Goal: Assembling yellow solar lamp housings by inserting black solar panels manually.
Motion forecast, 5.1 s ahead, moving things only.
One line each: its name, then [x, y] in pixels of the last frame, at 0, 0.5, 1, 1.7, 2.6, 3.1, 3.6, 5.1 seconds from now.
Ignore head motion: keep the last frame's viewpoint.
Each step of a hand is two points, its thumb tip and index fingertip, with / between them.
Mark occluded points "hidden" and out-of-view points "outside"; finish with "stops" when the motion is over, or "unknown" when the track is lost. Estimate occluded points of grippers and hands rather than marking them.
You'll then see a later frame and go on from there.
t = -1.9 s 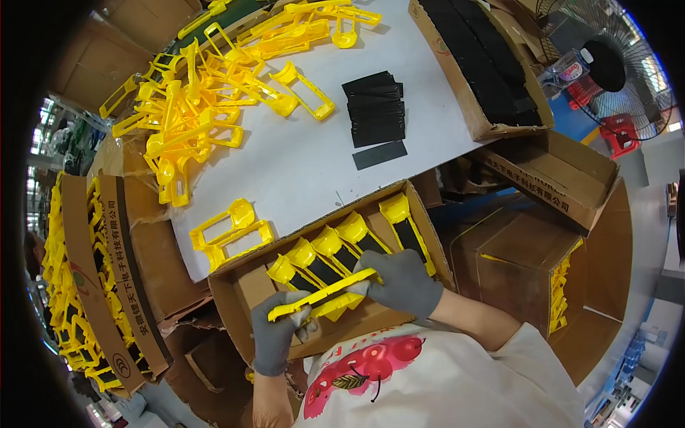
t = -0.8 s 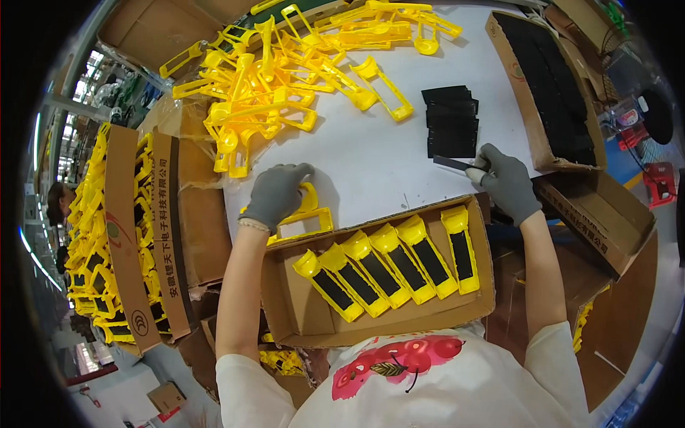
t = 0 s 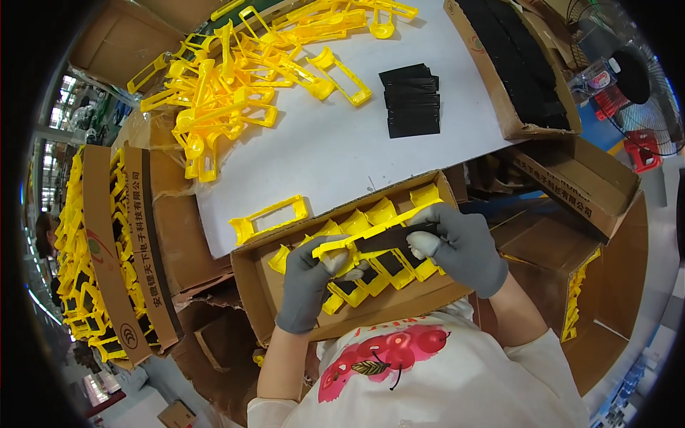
yellow lamp housing: [377, 229] [382, 229] [374, 250] [273, 301] [303, 292] stops
black solar panel: [387, 239] [392, 238] [384, 252] [277, 303] [298, 295] stops
yellow lamp housing: [269, 219] [269, 219] [269, 219] [269, 219] [264, 199] [371, 228] [370, 239] [271, 274]
black solar panel: hidden hidden hidden [414, 130] [417, 158] [382, 238] [377, 246] hidden
bunch of yellow lamp housings: [255, 66] [255, 66] [255, 66] [255, 66] [255, 66] [255, 66] [255, 66] [270, 62]
left hand: [341, 254]/[344, 233] [349, 253]/[354, 236] [350, 265]/[352, 251] [254, 298]/[252, 290] [244, 229]/[246, 221] [333, 255]/[340, 239] [345, 263]/[346, 248] [308, 51]/[292, 32]
right hand: [416, 238]/[417, 224] [414, 234]/[420, 223] [409, 243]/[422, 207] [435, 136]/[437, 118] [443, 168]/[436, 157] [409, 232]/[404, 221] [404, 232]/[425, 188] [410, 227]/[410, 209]

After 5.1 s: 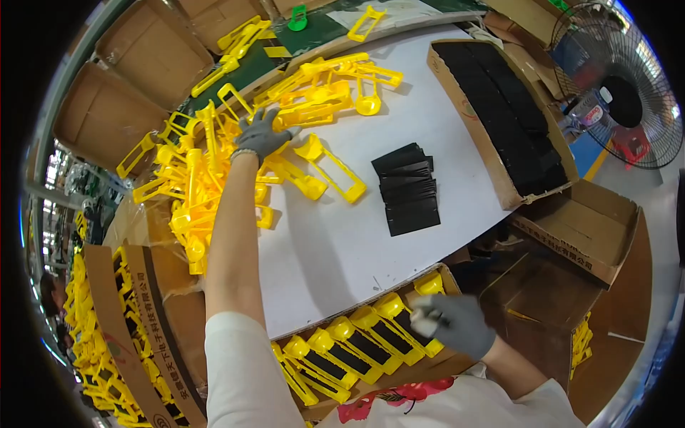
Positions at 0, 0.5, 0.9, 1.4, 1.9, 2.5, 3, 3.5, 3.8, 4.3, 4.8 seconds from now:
yellow lamp housing: hidden [311, 234] [325, 255] [278, 212] [384, 316] [402, 333] [416, 358] [425, 337] [408, 326] [433, 335] [439, 333]
black solar panel: hidden [410, 227] [416, 225] [419, 228] [395, 320] [404, 326] [411, 354] [424, 334] [408, 323] [433, 331] [437, 329]
black solar panel: hidden hidden hidden hidden hidden hidden hidden hidden hidden [406, 213] [432, 215]
yellow lamp housing: [331, 168] [323, 267] [326, 282] stops
bunch of yellow lamp housings: [255, 150] [234, 197] [233, 200] [231, 219] stops
left hand: [292, 134]/[273, 111] [277, 242]/[280, 202] [282, 249]/[294, 220] [251, 246]/[249, 237] [339, 324]/[346, 306] [372, 339]/[374, 320] [394, 355]/[396, 343] [403, 317]/[394, 300] [384, 305]/[376, 284] [405, 303]/[410, 285] [292, 288]/[288, 263]
right hand: [416, 322]/[414, 304] [427, 232]/[425, 212] [431, 232]/[433, 212] [431, 237]/[441, 226] [418, 312]/[418, 307] [419, 324]/[430, 309] [441, 347]/[447, 335] [441, 242]/[443, 222] [429, 216]/[432, 199] [425, 217]/[436, 202] [437, 228]/[447, 220]

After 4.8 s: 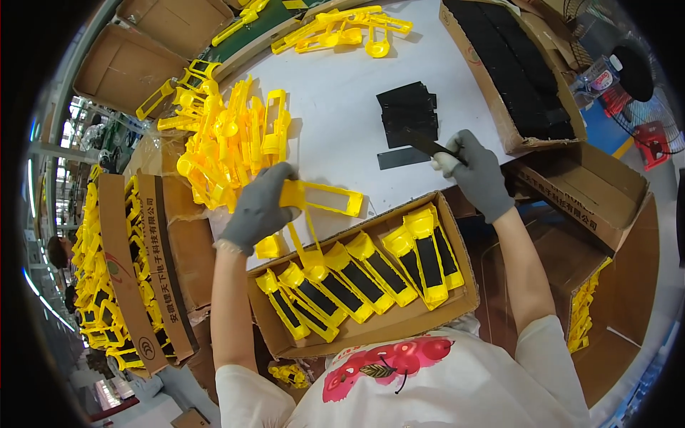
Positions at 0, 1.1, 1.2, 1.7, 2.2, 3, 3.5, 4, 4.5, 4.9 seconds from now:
yellow lamp housing: [303, 225] [382, 253] [377, 261] [384, 289] [378, 279] stops
black solar panel: [432, 148] [393, 256] [388, 263] [384, 293] [381, 282] stops
yellow lamp housing: [324, 198] [324, 198] [324, 198] [324, 198] [324, 198] [309, 187] [268, 214] [288, 167] [296, 206] [368, 243]
black solar panel: [404, 157] [404, 157] [404, 157] [404, 157] [406, 158] [426, 163] [415, 216] [412, 237] [390, 259] [380, 256]
left hand: [290, 209]/[289, 183] [362, 268]/[363, 255] [358, 275]/[360, 262] [358, 292]/[360, 280] [322, 230]/[315, 222] [297, 213]/[300, 199] [283, 215]/[284, 201] [284, 214]/[281, 208] [306, 244]/[299, 221] [338, 266]/[341, 244]
right hand: [437, 160]/[447, 155] [407, 256]/[427, 239] [413, 257]/[441, 230] [417, 291]/[421, 276] [420, 156]/[423, 142] [446, 170]/[450, 166] [438, 218]/[441, 208] [434, 235]/[435, 226] [412, 253]/[414, 242] [400, 251]/[405, 239]

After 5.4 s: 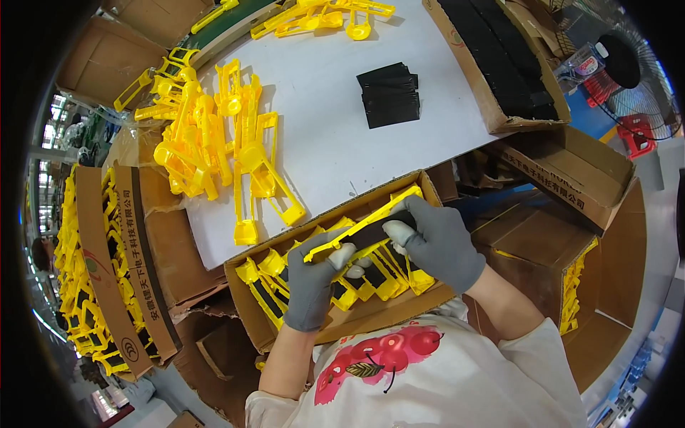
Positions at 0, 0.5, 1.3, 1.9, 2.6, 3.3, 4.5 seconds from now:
yellow lamp housing: [362, 226] [365, 286] [356, 241] stops
black solar panel: [372, 233] [367, 288] [361, 245] stops
yellow lamp housing: [271, 184] [271, 184] [268, 186] [284, 174] [359, 224] [367, 260] [372, 249]
black solar panel: hidden hidden [384, 119] [392, 137] [374, 233] [375, 264] [397, 253]
left hand: [346, 247]/[349, 231] [353, 290]/[356, 275] [243, 177]/[265, 145] [259, 215]/[261, 192] [328, 250]/[333, 231] [348, 275]/[351, 261] [351, 269]/[355, 252]
right hand: [388, 228]/[401, 215] [396, 286]/[400, 273] [408, 135]/[406, 124] [409, 140]/[412, 127] [393, 229]/[398, 213] [396, 250]/[401, 224] [404, 255]/[421, 238]

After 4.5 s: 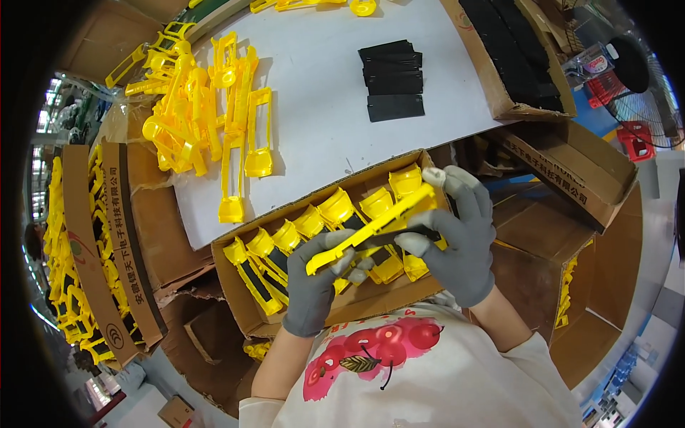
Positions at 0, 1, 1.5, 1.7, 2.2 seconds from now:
yellow lamp housing: [370, 231] [378, 232] [371, 231] [389, 247] [501, 219]
black solar panel: [396, 236] [399, 250] [462, 197] [505, 188] [621, 219]
left hand: [346, 252]/[350, 233] [352, 257]/[353, 234] [338, 252]/[343, 229] [352, 275]/[353, 251] [461, 249]/[484, 238]
right hand: [403, 238]/[423, 221] [416, 257]/[427, 244] [491, 194]/[484, 187] [543, 187]/[533, 176] [625, 239]/[616, 223]

